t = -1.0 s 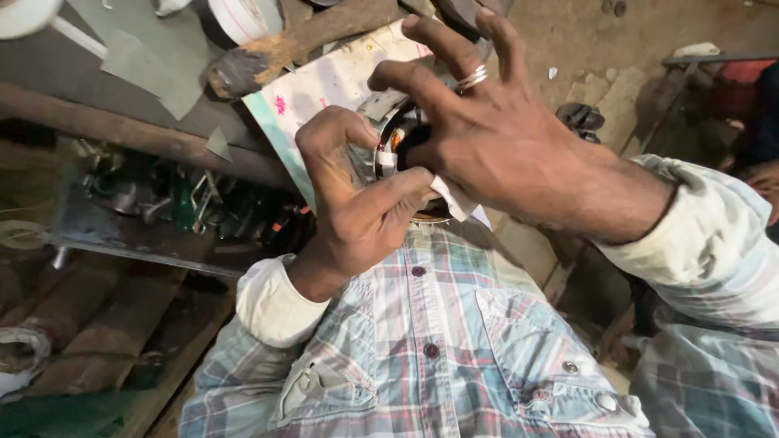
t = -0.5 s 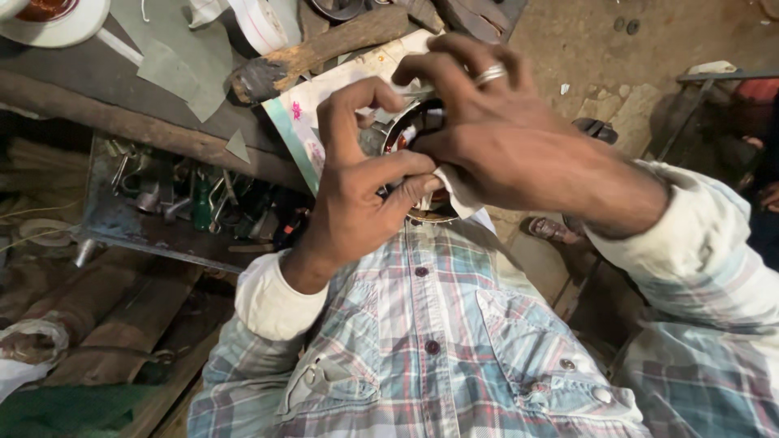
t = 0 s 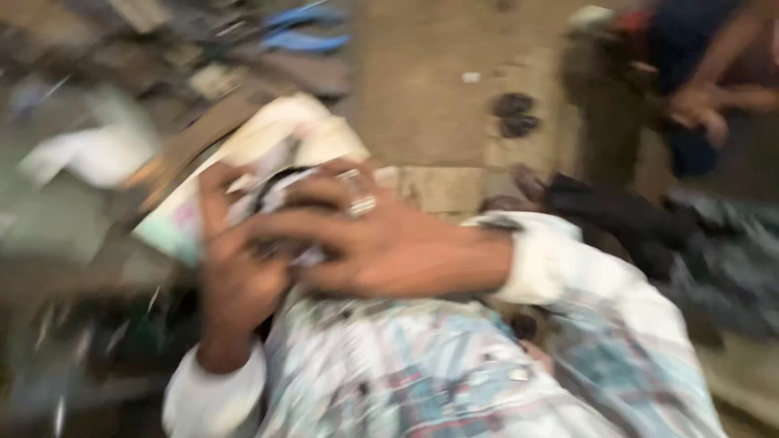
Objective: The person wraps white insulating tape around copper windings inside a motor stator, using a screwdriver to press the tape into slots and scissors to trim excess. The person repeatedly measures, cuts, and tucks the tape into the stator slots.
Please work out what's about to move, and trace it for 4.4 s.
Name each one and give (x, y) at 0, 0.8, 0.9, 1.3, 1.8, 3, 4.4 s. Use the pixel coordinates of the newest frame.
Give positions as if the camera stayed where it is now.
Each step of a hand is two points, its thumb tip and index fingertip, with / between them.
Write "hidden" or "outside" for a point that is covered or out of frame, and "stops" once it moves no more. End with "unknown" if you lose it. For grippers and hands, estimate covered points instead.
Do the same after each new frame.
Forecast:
white insulating tape strip: (304, 253) (354, 252) (376, 263) (405, 258) (313, 223) hidden (319, 249)
round motor stator with copper windings: (290, 219) (292, 211) (307, 209) (314, 217) (306, 225) stops
left hand: (301, 241)/(303, 222) (298, 228)/(289, 212) (308, 224)/(300, 211) (321, 239)/(308, 231) (328, 248)/(312, 247) (341, 209)/(327, 229) (297, 217)/(286, 209)
right hand: (339, 283)/(326, 271) (369, 275)/(348, 264) (400, 270)/(386, 249) (516, 313)/(528, 246) (338, 218)/(308, 198) (346, 248)/(342, 230) (357, 265)/(351, 242)

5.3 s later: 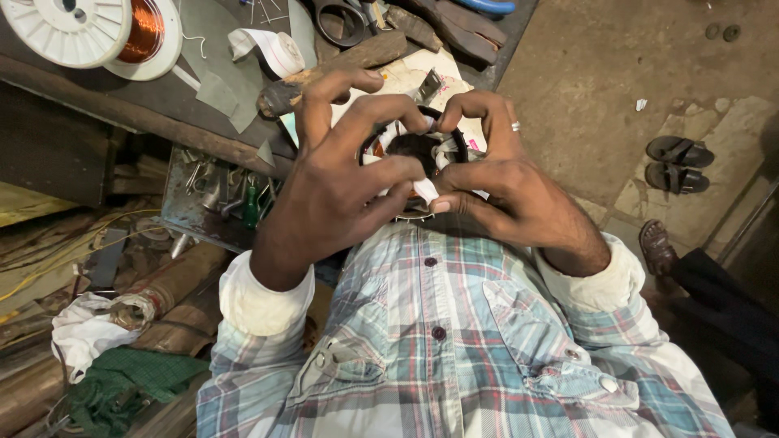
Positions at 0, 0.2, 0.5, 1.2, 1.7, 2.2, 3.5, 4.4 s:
white insulating tape strip: (425, 191) (422, 176) (423, 167) (433, 171) (440, 181) (414, 146) (487, 260) (554, 294)
left hand: (408, 189)/(411, 175) (413, 158)/(412, 144) (415, 149)/(412, 139) (424, 214)/(415, 208) (432, 219)/(427, 207) (417, 196)/(413, 168) (421, 171)/(417, 144) (424, 216)/(432, 205)
right hand: (435, 213)/(436, 190) (429, 214)/(435, 185) (421, 203)/(428, 184) (444, 218)/(445, 195) (450, 216)/(454, 198) (423, 178)/(437, 158) (667, 401)/(621, 385) (662, 413)/(647, 381)

